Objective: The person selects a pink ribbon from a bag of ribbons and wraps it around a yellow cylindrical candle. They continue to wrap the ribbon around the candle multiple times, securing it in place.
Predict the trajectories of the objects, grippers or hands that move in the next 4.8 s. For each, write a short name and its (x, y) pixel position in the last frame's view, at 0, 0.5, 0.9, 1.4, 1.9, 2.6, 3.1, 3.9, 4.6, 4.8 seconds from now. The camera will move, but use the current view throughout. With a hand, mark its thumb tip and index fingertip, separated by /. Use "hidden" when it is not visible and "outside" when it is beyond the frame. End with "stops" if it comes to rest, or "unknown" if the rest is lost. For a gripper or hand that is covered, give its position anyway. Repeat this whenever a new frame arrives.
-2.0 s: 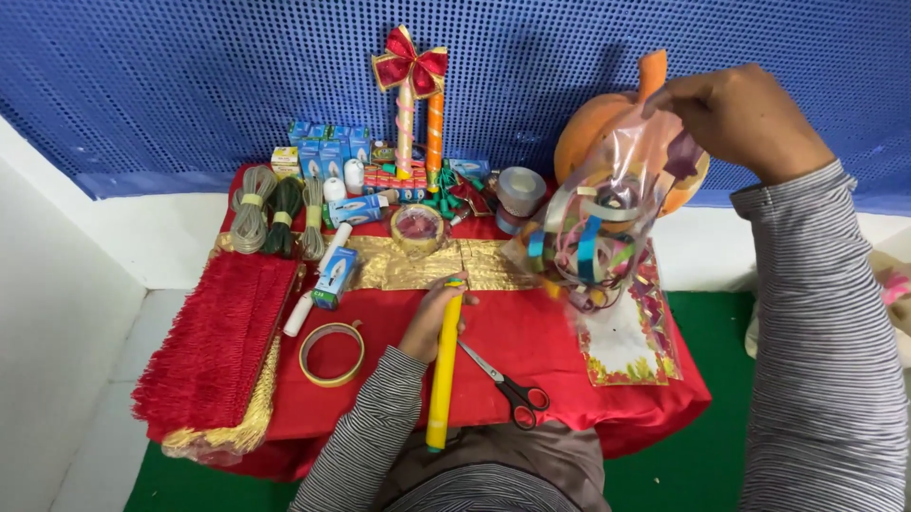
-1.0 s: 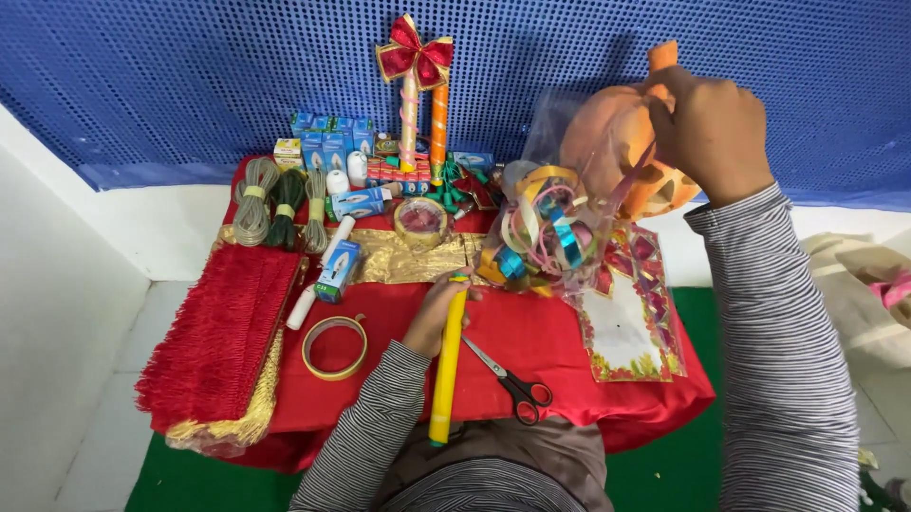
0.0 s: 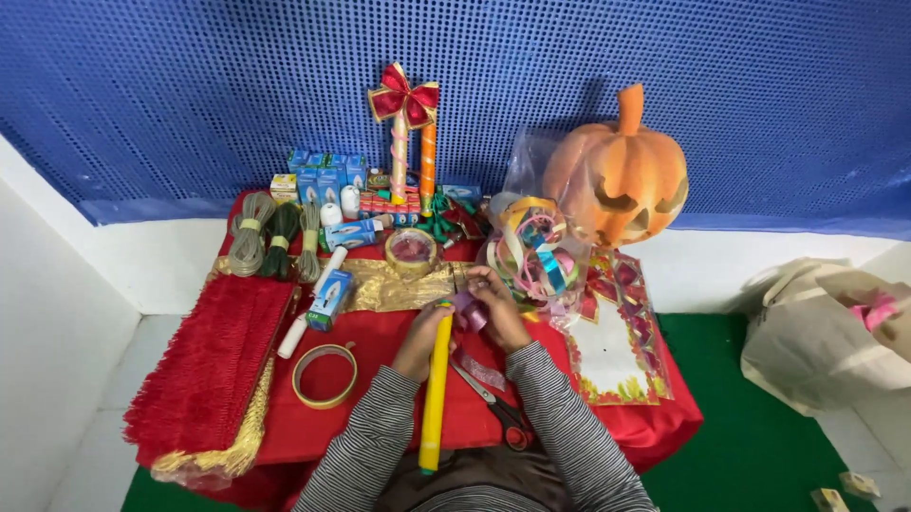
right hand: (470, 288)/(470, 269) (474, 305)/(481, 257) (468, 304)/(481, 247) (461, 296)/(472, 252) (476, 298)/(469, 254) (469, 298)/(472, 253) (484, 301)/(485, 253) (478, 276)/(479, 267) (468, 283)/(464, 276) (471, 283)/(469, 271)

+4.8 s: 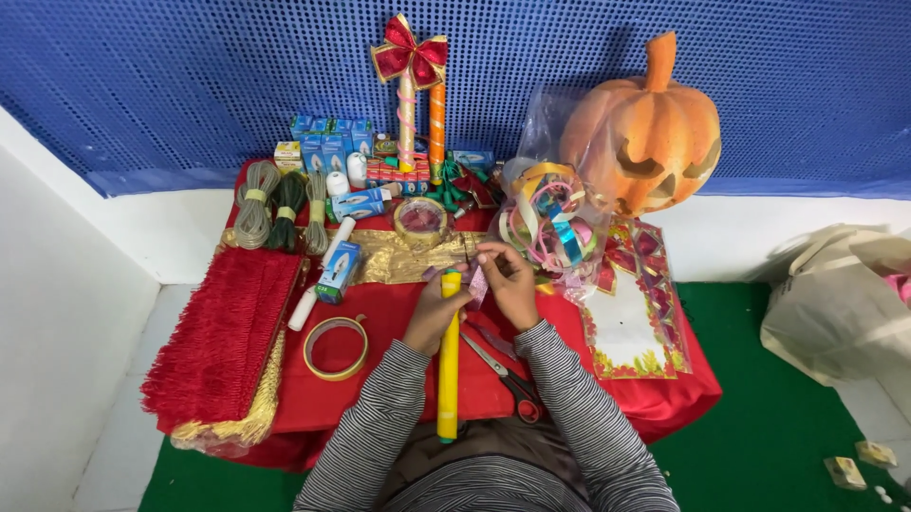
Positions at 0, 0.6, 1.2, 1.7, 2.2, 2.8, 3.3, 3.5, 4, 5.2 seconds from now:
yellow cylindrical candle: (448, 356) (449, 355) (449, 354) (448, 353) (450, 353) (456, 353) (463, 343) (463, 343) (462, 344) (452, 343)
pink ribbon: (477, 282) (475, 286) (466, 286) (464, 286) (460, 291) (462, 288) (470, 277) stops
left hand: (479, 291)/(467, 268) (442, 270)/(460, 281) (440, 271)/(452, 267) (440, 271)/(449, 264) (447, 274)/(449, 263) (450, 274)/(447, 262) (454, 265)/(482, 281) (460, 270)/(484, 291) (466, 267)/(480, 290) (458, 270)/(475, 294)
right hand: (481, 254)/(479, 241) (478, 261)/(481, 233) (480, 283)/(464, 256) (467, 265)/(464, 245) (454, 275)/(449, 256) (460, 277)/(456, 273) (474, 267)/(468, 264) stops

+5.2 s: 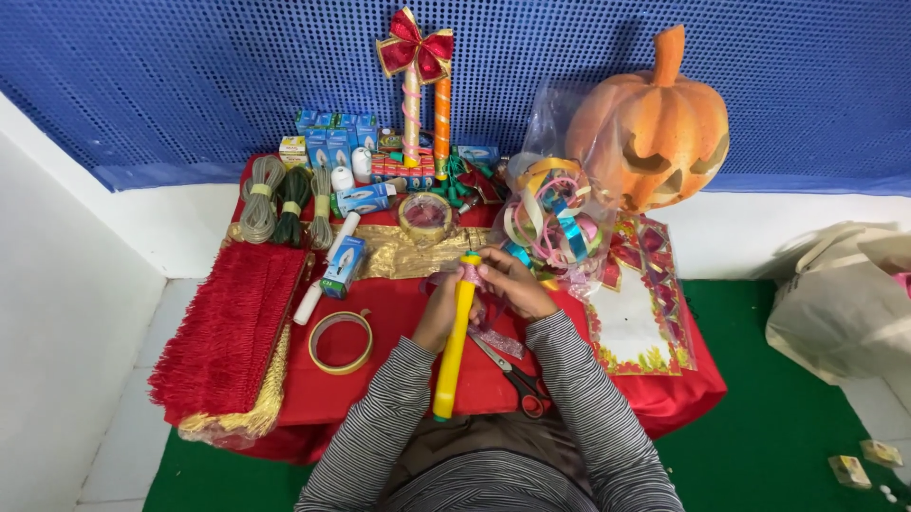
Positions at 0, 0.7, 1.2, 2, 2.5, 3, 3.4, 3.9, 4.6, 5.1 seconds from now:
left hand: (463, 266)/(479, 291) (459, 264)/(473, 285) (459, 267)/(475, 296) (458, 268)/(474, 297) (456, 266)/(473, 292) (457, 265)/(469, 278) (455, 265)/(468, 272) (456, 266)/(468, 271) (460, 266)/(478, 280) (459, 267)/(476, 281)

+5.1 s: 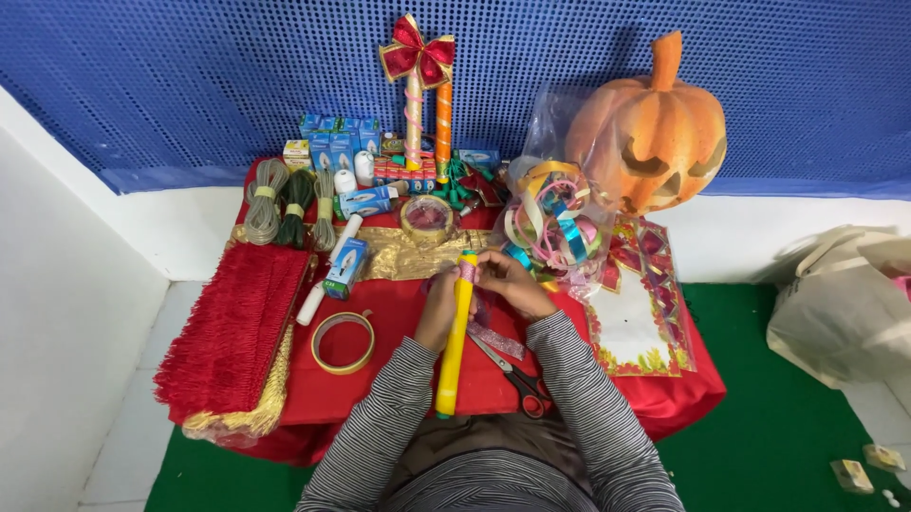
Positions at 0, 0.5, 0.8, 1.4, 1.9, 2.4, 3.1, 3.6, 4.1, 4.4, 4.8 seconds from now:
left hand: (459, 268)/(476, 282) (450, 264)/(463, 272) (451, 263)/(461, 270) (469, 267)/(466, 270) (471, 269)/(463, 273) (475, 272)/(468, 275) (475, 276)/(469, 278) (479, 279)/(468, 280) stops
right hand: (466, 277)/(468, 263) (472, 273)/(470, 276) (467, 280)/(465, 281) (463, 286)/(463, 279) (470, 275)/(470, 282) (474, 266)/(474, 282) (472, 264)/(486, 285) (474, 264)/(482, 284) (530, 247)/(522, 250) (569, 216)/(576, 198) (564, 224)/(568, 199)

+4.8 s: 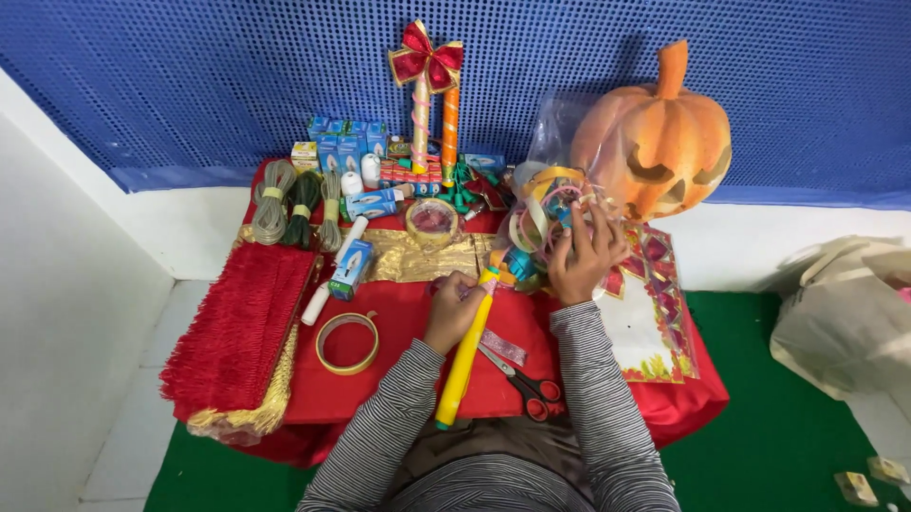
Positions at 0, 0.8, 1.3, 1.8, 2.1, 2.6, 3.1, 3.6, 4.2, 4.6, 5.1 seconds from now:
right hand: (569, 229)/(574, 204) (613, 205)/(621, 198) (608, 196)/(614, 201) (628, 210)/(628, 209) (610, 201)/(617, 206) (608, 197)/(614, 203) (618, 224)/(620, 230) (624, 226)/(627, 228) (616, 231)/(616, 233) (507, 261)/(505, 257) (517, 260)/(513, 257)

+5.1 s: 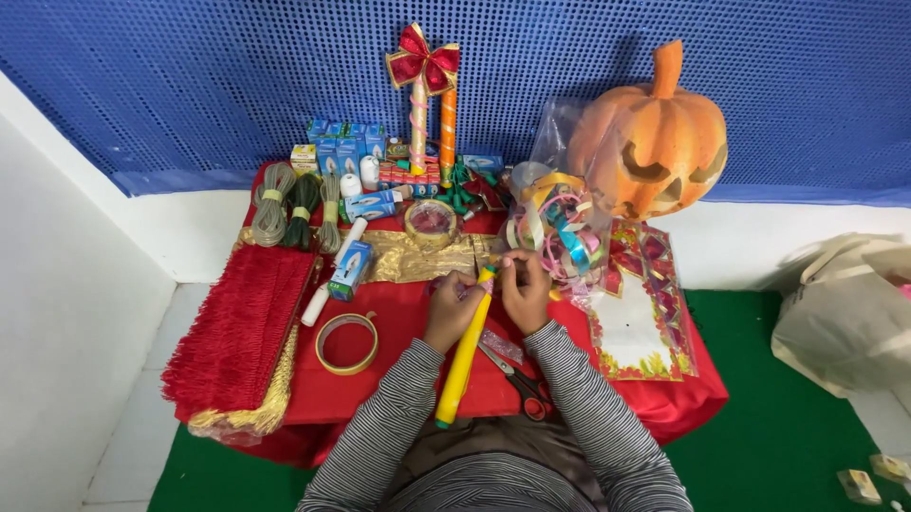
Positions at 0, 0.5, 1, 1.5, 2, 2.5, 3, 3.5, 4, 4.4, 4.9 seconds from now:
right hand: (513, 257)/(509, 254) (508, 259)/(505, 258) (491, 274)/(494, 261) (483, 278)/(498, 246) (486, 275)/(497, 246) (486, 277)/(495, 246) (488, 277)/(497, 245) (490, 276)/(501, 241) (491, 278)/(502, 240) (495, 277)/(503, 239) (509, 269)/(510, 239)

